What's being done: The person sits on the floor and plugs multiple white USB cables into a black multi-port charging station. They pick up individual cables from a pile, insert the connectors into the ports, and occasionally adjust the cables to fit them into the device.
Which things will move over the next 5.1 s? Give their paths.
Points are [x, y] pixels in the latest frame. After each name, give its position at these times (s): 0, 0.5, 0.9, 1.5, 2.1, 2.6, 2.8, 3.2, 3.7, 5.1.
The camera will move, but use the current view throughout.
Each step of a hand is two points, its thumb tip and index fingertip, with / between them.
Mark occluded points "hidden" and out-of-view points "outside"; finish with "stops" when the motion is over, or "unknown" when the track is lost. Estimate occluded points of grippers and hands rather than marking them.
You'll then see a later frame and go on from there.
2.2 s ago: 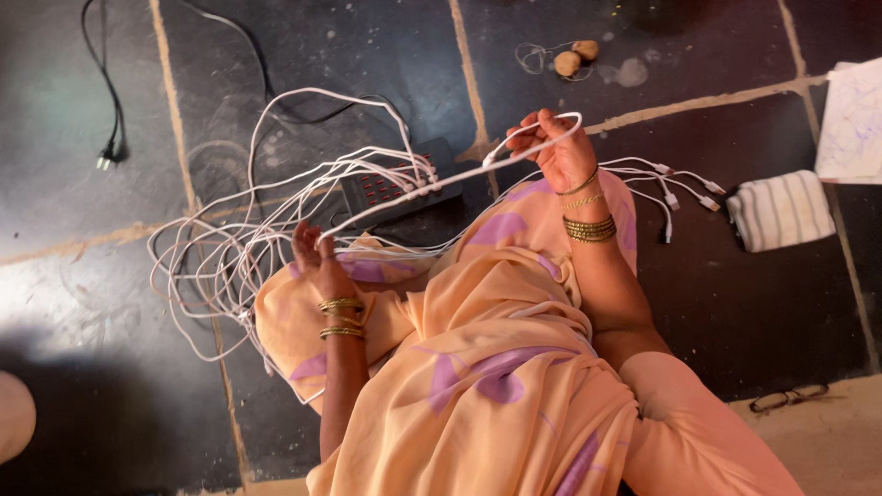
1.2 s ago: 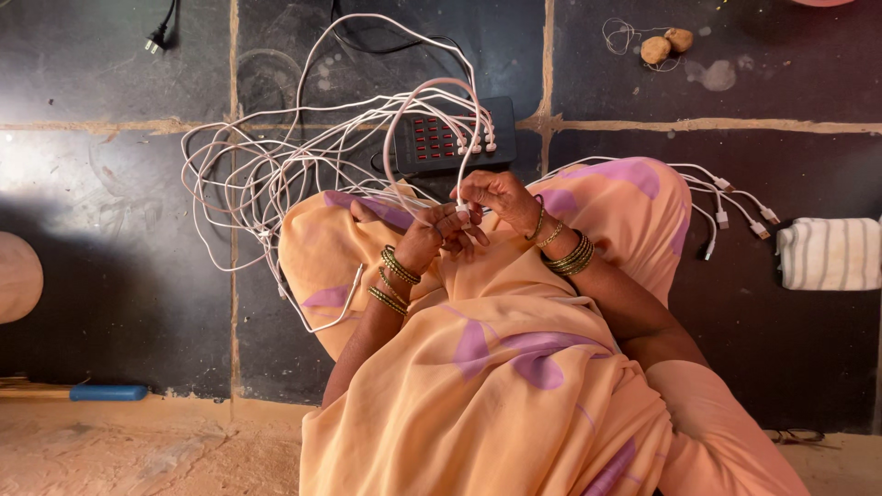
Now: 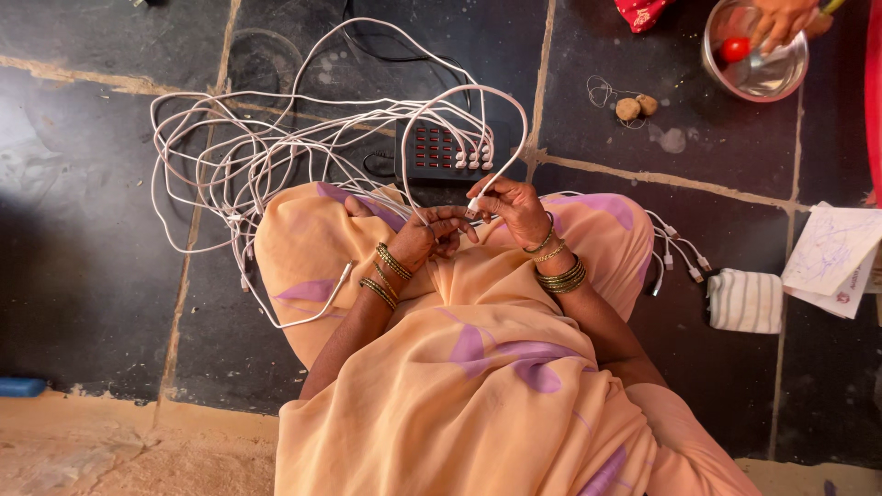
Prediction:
white USB cable: [441, 96] [457, 192] [469, 335] [455, 207] [409, 256] [374, 285] [388, 307] [366, 252] [322, 240] [324, 157]
left hand: [456, 220]/[472, 216] [423, 215]/[432, 194] [372, 270]/[382, 254] [300, 221]/[293, 210] [200, 240]/[212, 223] [218, 279]/[173, 249] [270, 292]/[220, 251] [198, 266]/[157, 249] [422, 244]/[426, 216] [274, 204]/[265, 193]
right hand: [479, 201]/[472, 197] [499, 200]/[499, 200] [517, 208]/[519, 206] [609, 166]/[617, 167] [671, 176]/[676, 176] [620, 185]/[610, 180] [614, 183]/[609, 180] [580, 181]/[574, 171] [550, 230]/[538, 213] [446, 142]/[450, 140]

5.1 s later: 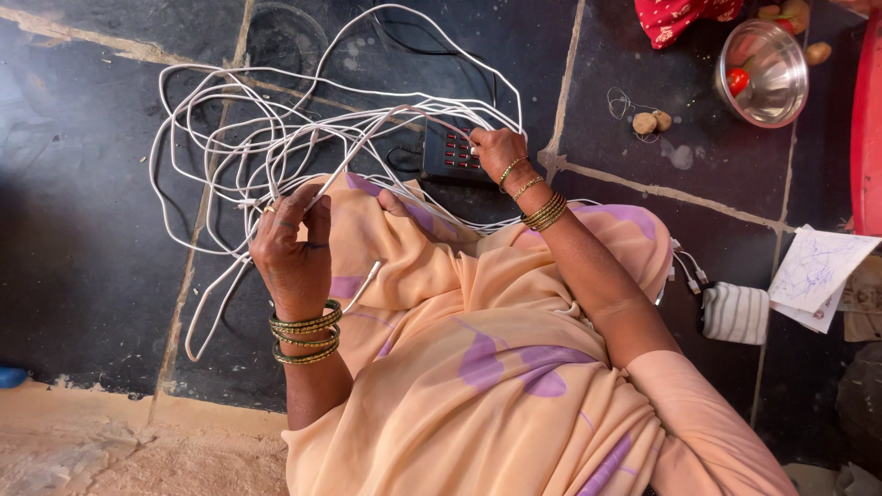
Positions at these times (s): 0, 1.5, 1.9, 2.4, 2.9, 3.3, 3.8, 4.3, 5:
white USB cable: [351, 152] [385, 115] [404, 121] [404, 121] hidden hidden hidden hidden hidden
white USB cable: hidden hidden hidden hidden [481, 188] [545, 160] [503, 213] [474, 208] [432, 130]
left hand: [322, 198]/[316, 186] [424, 174]/[425, 148] [423, 176]/[425, 173] [428, 192]/[426, 187] [459, 207]/[457, 199] [416, 163]/[419, 163] [322, 171]/[321, 156] [266, 206]/[260, 190] [262, 179]/[262, 178]
right hand: [471, 146]/[474, 144] [482, 150]/[476, 141] [518, 174]/[514, 171] [479, 233]/[477, 222] [522, 181]/[520, 182] [681, 178]/[681, 178] [708, 164]/[679, 167] [652, 152]/[636, 148] [584, 175]/[581, 174]

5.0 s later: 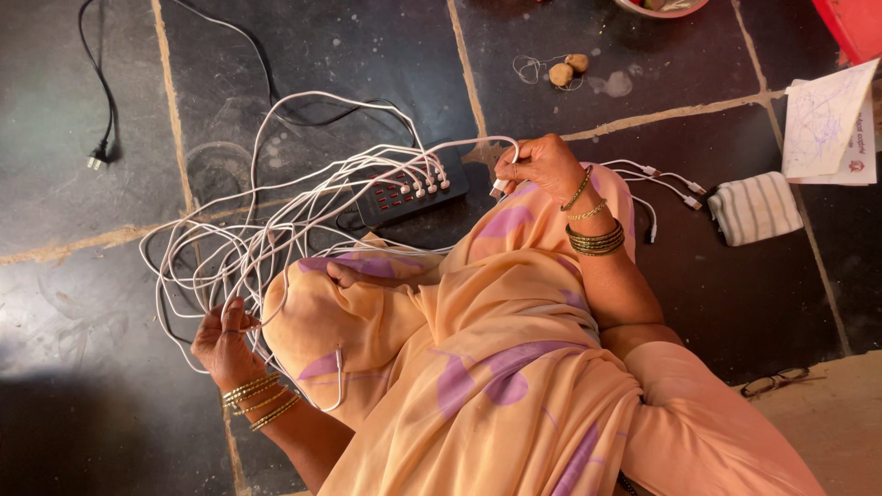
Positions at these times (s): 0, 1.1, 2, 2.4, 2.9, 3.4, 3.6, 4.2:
white USB cable: [351, 197] [286, 225] [309, 216] [309, 219] [328, 194] [339, 204] stops
left hand: [234, 302]/[235, 300] [214, 300]/[213, 297] [235, 282]/[223, 278] [244, 281]/[234, 276] [210, 279]/[211, 275] [308, 228]/[299, 218] [393, 226]/[389, 215] [399, 233]/[400, 214]
right hand: [501, 171]/[499, 170] [420, 189]/[417, 191] [423, 188]/[419, 196] [415, 197]/[414, 201] [446, 186]/[439, 180] [460, 238]/[453, 235] [458, 242]/[456, 242] [455, 211]/[454, 208]

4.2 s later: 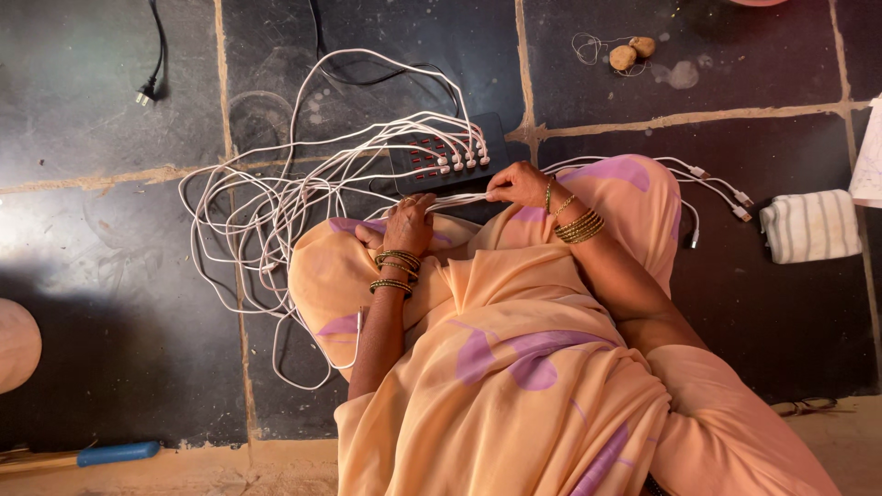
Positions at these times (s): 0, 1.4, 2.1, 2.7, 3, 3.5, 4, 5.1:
white USB cable: [458, 200] [498, 155] [460, 199] [551, 308] [558, 309] [553, 311] [409, 251] [307, 173]
left hand: [430, 214]/[433, 194] [392, 205]/[397, 206] [250, 257]/[241, 249] [442, 237]/[439, 213] [464, 227]/[464, 219] [478, 253]/[487, 249] [333, 284]/[321, 264] [267, 201]/[206, 176]
right hand: [489, 197]/[488, 194] [627, 112]/[631, 112] [608, 116]/[600, 117] [498, 175]/[487, 174] [474, 203]/[466, 196] [482, 203]/[476, 197] [531, 193]/[525, 191] [440, 171]/[443, 173]

